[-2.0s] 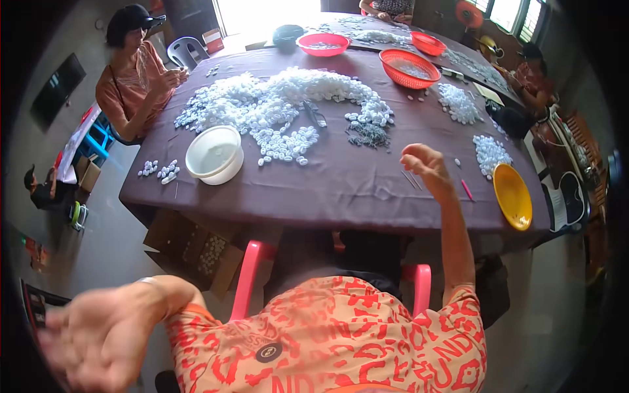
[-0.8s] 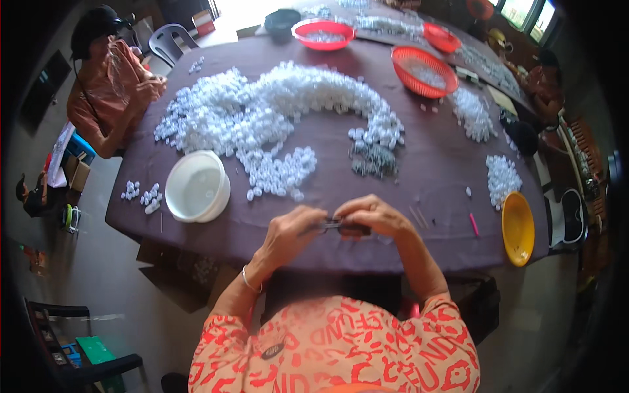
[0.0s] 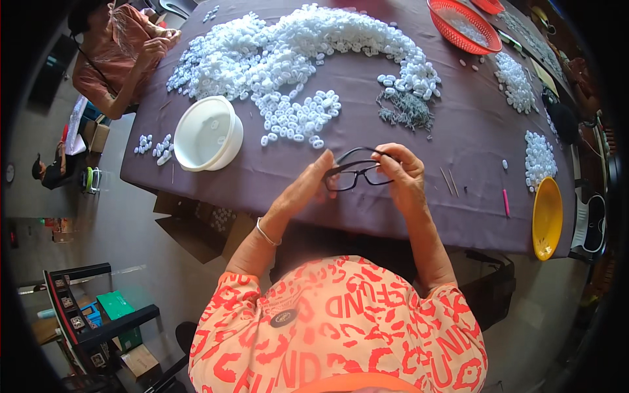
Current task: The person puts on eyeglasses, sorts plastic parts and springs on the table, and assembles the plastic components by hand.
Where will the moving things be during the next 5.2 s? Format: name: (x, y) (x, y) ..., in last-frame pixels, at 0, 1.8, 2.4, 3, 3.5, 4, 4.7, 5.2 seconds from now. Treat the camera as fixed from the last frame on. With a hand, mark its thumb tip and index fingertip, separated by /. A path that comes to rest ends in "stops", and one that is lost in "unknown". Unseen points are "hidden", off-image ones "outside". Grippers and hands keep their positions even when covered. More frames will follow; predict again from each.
black eyeglasses: (357, 174) (360, 391) hidden hidden hidden hidden hidden hidden
left hand: (327, 153)/(336, 180) outside outside (268, 315)/(259, 306) (328, 195)/(333, 188) (316, 150)/(316, 134) (307, 141)/(301, 129) (347, 127)/(345, 111)
right hand: (383, 161)/(379, 155) outside (492, 327)/(487, 319) (461, 126)/(462, 113) (368, 153)/(376, 129) (371, 155)/(368, 139) (351, 154)/(344, 136) (367, 138)/(362, 130)

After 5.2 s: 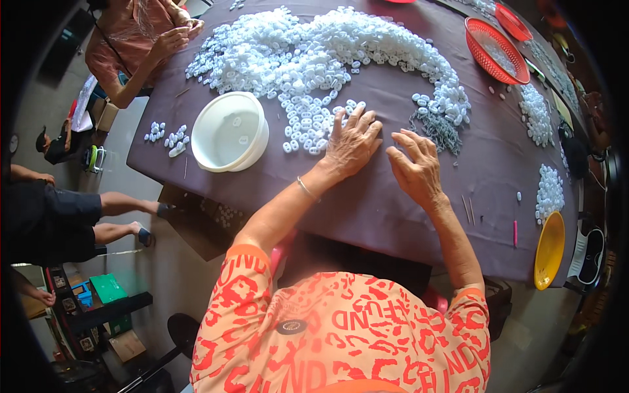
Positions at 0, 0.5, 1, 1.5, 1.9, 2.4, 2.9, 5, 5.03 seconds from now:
handful of white oval plastic parts: hidden (341, 60) (354, 96) (365, 143) (375, 146) (374, 167) stops
left hand: (377, 141)/(378, 124) (351, 128)/(338, 113) (359, 133)/(359, 122) (338, 121)/(337, 114) (367, 144)/(368, 129) (353, 179)/(360, 165) (350, 169)/(350, 160) unknown
right hand: (397, 156)/(394, 147) (332, 67)/(329, 53) (349, 98)/(348, 86) (358, 173)/(353, 148) (414, 173)/(414, 157) (394, 187)/(391, 166) (376, 172)/(372, 154) (412, 176)/(410, 165) (412, 177)/(410, 167)

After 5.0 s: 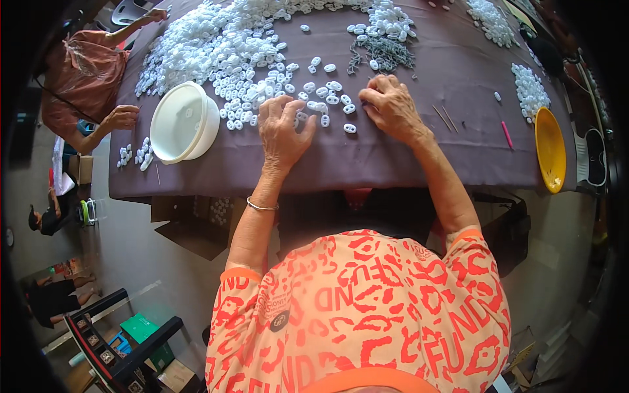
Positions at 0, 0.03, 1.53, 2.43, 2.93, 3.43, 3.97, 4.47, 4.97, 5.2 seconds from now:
small white plastic plunger: hidden hidden (408, 97) (354, 132) (401, 115) (389, 115) (398, 119) (405, 122) (388, 133) (383, 113)
right hand: (371, 104)/(365, 93) (372, 105)/(365, 95) (411, 96)/(412, 96) (380, 124)/(381, 121) (428, 112)/(428, 106) (401, 120)/(401, 112) (402, 119)/(394, 123) (410, 124)/(407, 119) (394, 130)/(392, 129) (387, 112)/(383, 109)

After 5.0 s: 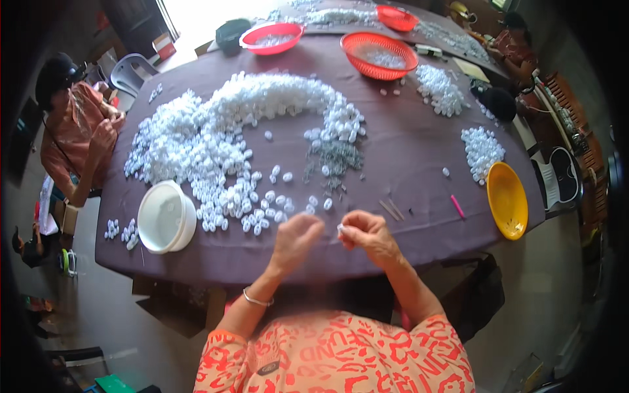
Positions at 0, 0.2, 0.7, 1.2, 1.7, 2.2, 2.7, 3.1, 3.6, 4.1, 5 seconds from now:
small white plastic plunger: (341, 229) (334, 214) (320, 232) (318, 231) (314, 230) (311, 231) (313, 231) (314, 231) (331, 215) (337, 216) (314, 233)
white oval two-hole plastic shell: hidden hidden (286, 221) (286, 221) (286, 221) (286, 221) (286, 221) (286, 221) (297, 218) (309, 214) (304, 244)
small metal spring: hidden hidden (315, 235) (316, 234) (312, 231) hidden hidden hidden (326, 218) (331, 218) (310, 238)
left hand: (321, 227)/(320, 226) (316, 219)/(319, 219) (315, 237)/(316, 237) (312, 236)/(314, 235) (308, 234)/(311, 234) (308, 235)/(310, 234) (309, 236)/(310, 233) (310, 235)/(311, 235) (307, 215)/(301, 204) (309, 216)/(308, 209) (300, 246)/(302, 238)
right hand: (346, 226)/(344, 225) (337, 213)/(334, 210) (324, 230)/(321, 228) (322, 230)/(321, 228) (317, 229)/(316, 229) (315, 230)/(314, 231) (318, 230)/(316, 231) (318, 231)/(316, 233) (334, 215)/(333, 216) (339, 214)/(337, 215) (316, 231)/(318, 233)

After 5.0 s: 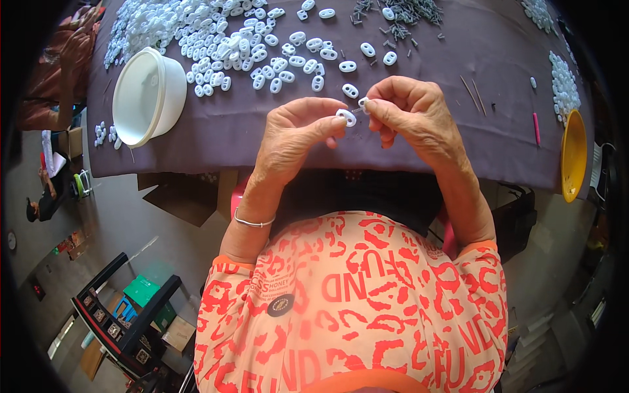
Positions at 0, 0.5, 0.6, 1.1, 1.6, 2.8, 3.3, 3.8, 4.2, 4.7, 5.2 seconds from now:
small white plastic plunger: (364, 103) (358, 110) (357, 112) (352, 118) (353, 119) (355, 115) (353, 113) stops
white oval two-hole plastic shell: (346, 118) (348, 123) (348, 124) (350, 128) (353, 129) (356, 120) (354, 120) (352, 123) stops
left hand: (339, 120)/(342, 108) (339, 123)/(343, 112) (341, 124)/(343, 113) (345, 126)/(343, 120) (348, 127)/(346, 121) (338, 106)/(343, 110) (345, 119)/(351, 119) (345, 121)/(352, 123) (344, 121)/(350, 121) (340, 118)/(347, 119) (329, 111)/(345, 119)
right hand: (367, 101)/(368, 104) (362, 108)/(363, 112) (361, 110)/(362, 114) (357, 118)/(360, 125) (357, 116)/(360, 125) (355, 125)/(361, 112) (360, 127)/(362, 115) (357, 130)/(363, 121) (356, 130)/(363, 123) (354, 127)/(355, 109) (354, 130)/(357, 114)

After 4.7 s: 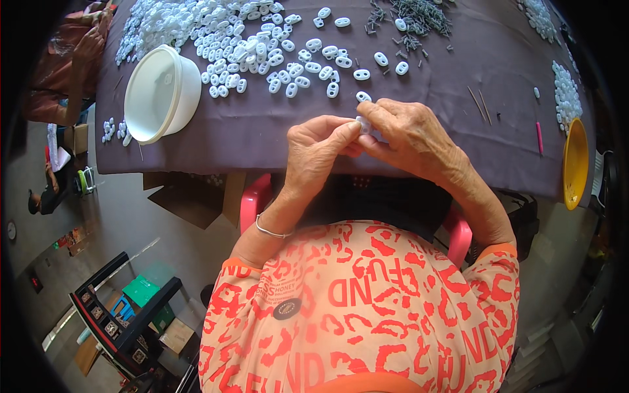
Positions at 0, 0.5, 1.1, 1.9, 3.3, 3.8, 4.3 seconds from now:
small white plastic plunger: (361, 119) (362, 120) hidden hidden (364, 129) (378, 106) (374, 105)
white oval two-hole plastic shell: (363, 125) (362, 128) (359, 129) (359, 135) (365, 137) (363, 137) (362, 130)
right hand: (366, 133)/(368, 116) (366, 136)/(370, 121) (366, 140)/(368, 126) (366, 145)/(367, 134) (371, 128)/(371, 130) (380, 105)/(381, 111) (380, 103)/(379, 108)

